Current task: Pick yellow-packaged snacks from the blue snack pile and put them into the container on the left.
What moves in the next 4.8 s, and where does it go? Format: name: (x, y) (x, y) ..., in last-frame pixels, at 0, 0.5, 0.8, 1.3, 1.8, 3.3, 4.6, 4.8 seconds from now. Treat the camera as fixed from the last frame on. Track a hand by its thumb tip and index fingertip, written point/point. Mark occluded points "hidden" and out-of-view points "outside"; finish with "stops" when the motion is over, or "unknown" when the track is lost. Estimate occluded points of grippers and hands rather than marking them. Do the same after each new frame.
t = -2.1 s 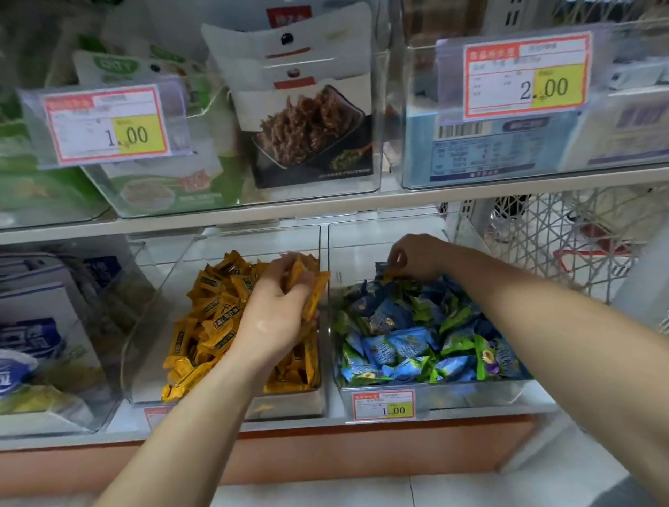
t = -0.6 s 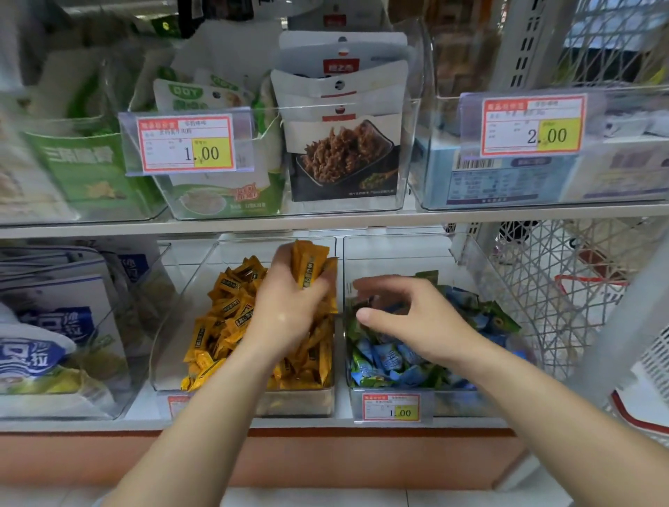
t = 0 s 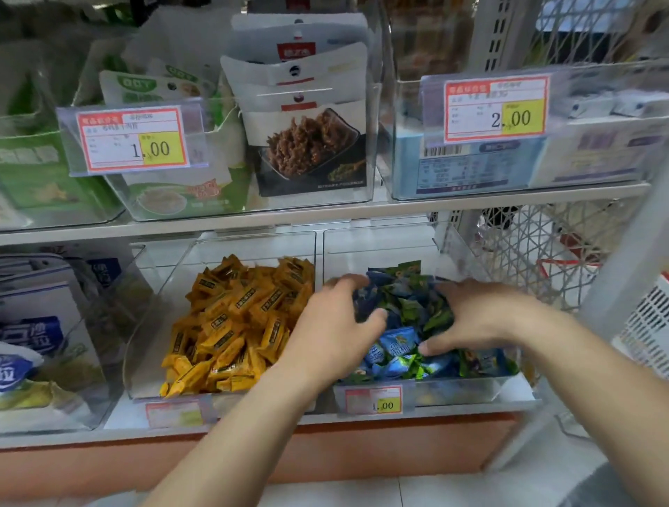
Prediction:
pile of blue and green snack packets: (413, 324) (409, 323) (407, 318) (411, 320) (415, 317) (399, 315) (441, 321) (441, 321)
left hand: (385, 310)/(369, 279) (417, 286)/(369, 286) (405, 270)/(403, 278) (397, 241)/(390, 239) (480, 317)/(465, 298) (431, 327)/(422, 303) (440, 295)/(434, 288) (453, 301)/(429, 298)
right hand: (417, 354)/(432, 297) (403, 338)/(401, 296) (398, 320)/(396, 284) (406, 279)/(404, 247) (473, 286)/(468, 249) (478, 286)/(466, 265) (463, 281)/(453, 244) (483, 284)/(464, 239)

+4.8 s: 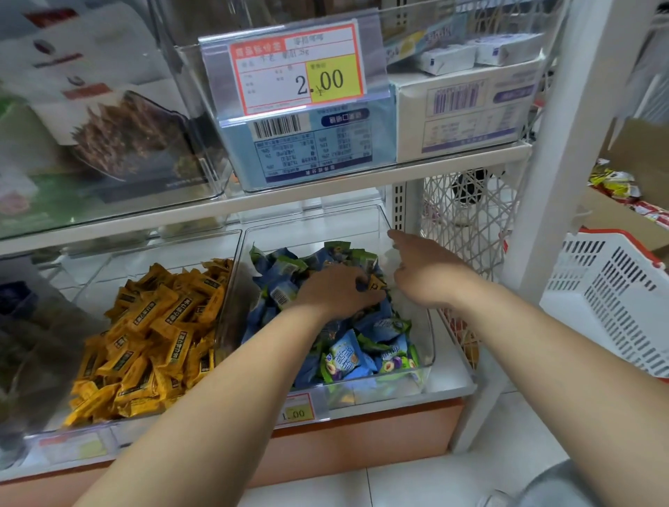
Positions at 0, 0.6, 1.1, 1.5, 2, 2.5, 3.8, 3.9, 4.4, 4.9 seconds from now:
yellow snack packet: (376, 283) (367, 279) (337, 238) (354, 235) (394, 225) (388, 238) (386, 240) (386, 240) (391, 242) (383, 228)
yellow snack packet: hidden (359, 312) (354, 271) (371, 245) (404, 232) (400, 244) (398, 246) (399, 245) (404, 249) (392, 234)
left hand: (384, 290)/(365, 288) (367, 295)/(367, 286) (345, 253)/(339, 244) (353, 244)/(361, 233) (373, 286)/(365, 289) (376, 331)/(364, 305) (365, 303)/(366, 297) (359, 315)/(368, 302) (347, 303)/(341, 307) (350, 236)/(347, 231)
right hand: (408, 269)/(390, 222) (393, 262)/(387, 218) (338, 288)/(340, 224) (366, 230)/(361, 228) (378, 233)/(383, 220) (374, 249)/(379, 237) (371, 253)/(377, 241) (372, 253)/(378, 241) (374, 255)/(381, 243) (358, 234)/(365, 225)

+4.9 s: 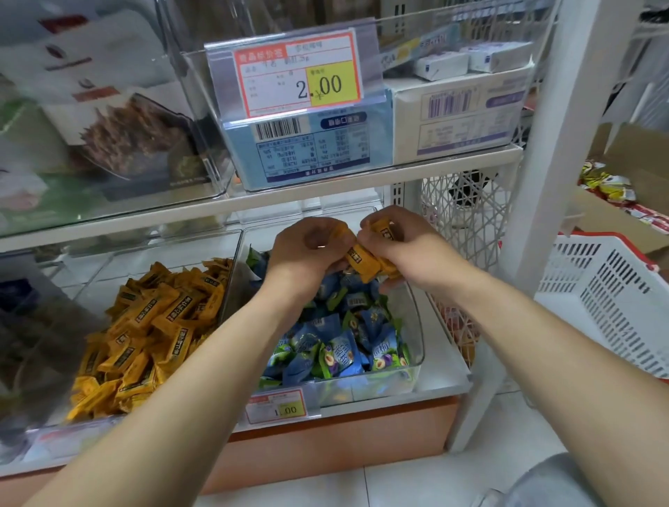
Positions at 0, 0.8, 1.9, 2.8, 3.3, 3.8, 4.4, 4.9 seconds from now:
yellow snack packet: (380, 228) (397, 243) hidden hidden hidden hidden hidden hidden
yellow snack packet: (389, 234) (406, 238) (213, 265) hidden hidden hidden hidden hidden
yellow snack packet: (361, 259) (378, 243) (187, 267) hidden hidden hidden hidden hidden
yellow snack packet: hidden (364, 297) (163, 297) hidden hidden hidden hidden hidden
pile of blue and green snack packets: (329, 322) (323, 312) (310, 314) (310, 314) (318, 321) (329, 302) (335, 312) (325, 311)
left hand: (348, 236)/(345, 231) (388, 309)/(375, 293) (174, 303)/(175, 277) (160, 332)/(160, 293) (156, 312)/(163, 286) (321, 343)/(302, 309) (326, 328)/(316, 313) (284, 279)/(291, 273)
right hand: (356, 234)/(363, 226) (372, 256)/(384, 232) (179, 271)/(206, 246) (170, 336)/(179, 284) (202, 297)/(220, 275) (318, 316)/(332, 307) (307, 305)/(321, 312) (307, 248)/(310, 259)

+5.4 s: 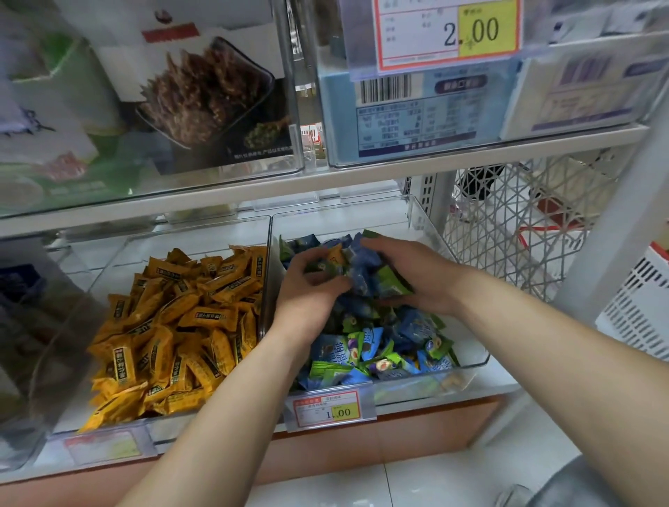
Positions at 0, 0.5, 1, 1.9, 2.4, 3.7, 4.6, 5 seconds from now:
yellow snack packet: (336, 257) (323, 258) (343, 306) (346, 302) (344, 303) (336, 278) hidden hidden
pile of blue and green snack packets: (364, 308) (367, 316) (364, 305) (360, 307) (361, 308) (347, 324) stops
left hand: (350, 276)/(332, 251) (327, 261)/(331, 240) (343, 310)/(344, 292) (345, 304)/(342, 291) (329, 302)/(326, 283) (320, 280)/(336, 262) (343, 323)/(341, 296) (388, 400)/(371, 345)
right hand: (354, 242)/(347, 261) (365, 250)/(363, 238) (380, 302)/(380, 303) (377, 307)/(373, 312) (386, 273)/(368, 270) (376, 266)/(375, 263) (397, 348)/(402, 350) (406, 381)/(384, 343)

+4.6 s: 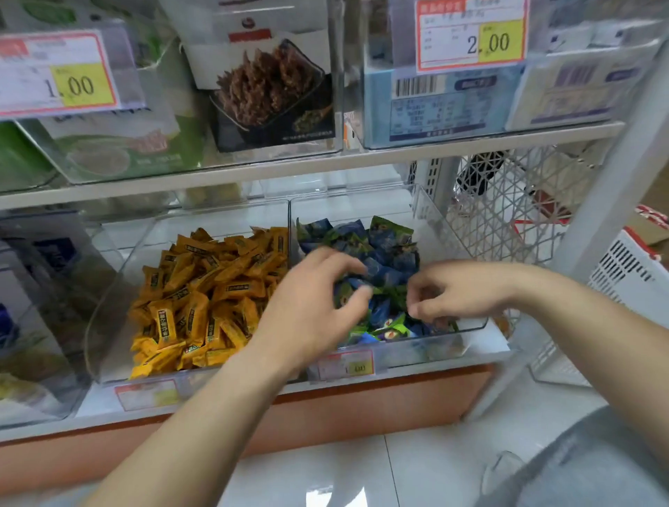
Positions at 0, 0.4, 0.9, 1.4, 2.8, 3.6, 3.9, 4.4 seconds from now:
yellow snack packet: hidden hidden hidden hidden (373, 271) (295, 320) (268, 336) (268, 336)
left hand: (366, 287)/(362, 267) (401, 357)/(383, 315) (402, 354)/(379, 307) (397, 364)/(382, 307) (371, 284)/(368, 243) (285, 272)/(272, 243) (386, 329)/(366, 299) (390, 333)/(341, 290)
right hand: (408, 314)/(413, 316) (415, 344)/(394, 315) (402, 320)/(411, 322) (396, 335)/(409, 334) (370, 258)/(351, 259) (375, 286)/(375, 290) (379, 331)/(384, 317) (394, 321)/(391, 302)

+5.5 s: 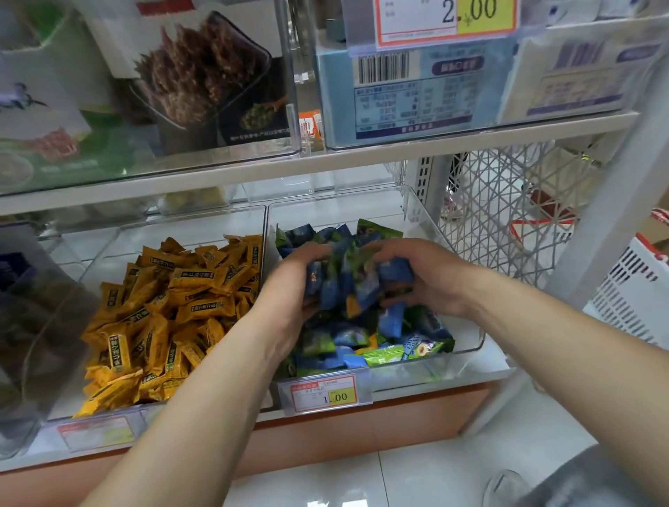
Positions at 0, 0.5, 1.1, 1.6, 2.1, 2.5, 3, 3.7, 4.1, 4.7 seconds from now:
yellow snack packet: (230, 368) (230, 368) (230, 368) (230, 368) (230, 368) (230, 368) (230, 368) (230, 368) (218, 350) hidden
yellow snack packet: (353, 305) (356, 286) (374, 296) (367, 276) (327, 239) (267, 258) (264, 262) (173, 260) hidden hidden
yellow snack packet: hidden hidden hidden hidden (322, 287) (242, 274) (275, 287) (179, 276) hidden hidden
yellow snack packet: hidden hidden hidden hidden (362, 298) (341, 293) (308, 285) hidden hidden hidden
pile of blue and green snack packets: (358, 291) (355, 286) (356, 283) (360, 291) (370, 302) (354, 296) (335, 295) stops
left hand: (331, 249)/(340, 255) (364, 317)/(359, 305) (395, 312)/(364, 303) (377, 295)/(373, 278) (326, 247)/(324, 230) (274, 267)/(265, 240) (272, 270)/(273, 258) (194, 272)/(173, 256) (194, 340)/(179, 271) (179, 352)/(172, 292)
right hand: (373, 262)/(361, 260) (369, 322)/(361, 309) (397, 328)/(386, 314) (385, 291)/(371, 284) (370, 259)/(359, 256) (375, 299)/(359, 297) (321, 256)/(319, 258) (225, 291)/(226, 285) (208, 366)/(208, 323) (208, 346)/(223, 312)

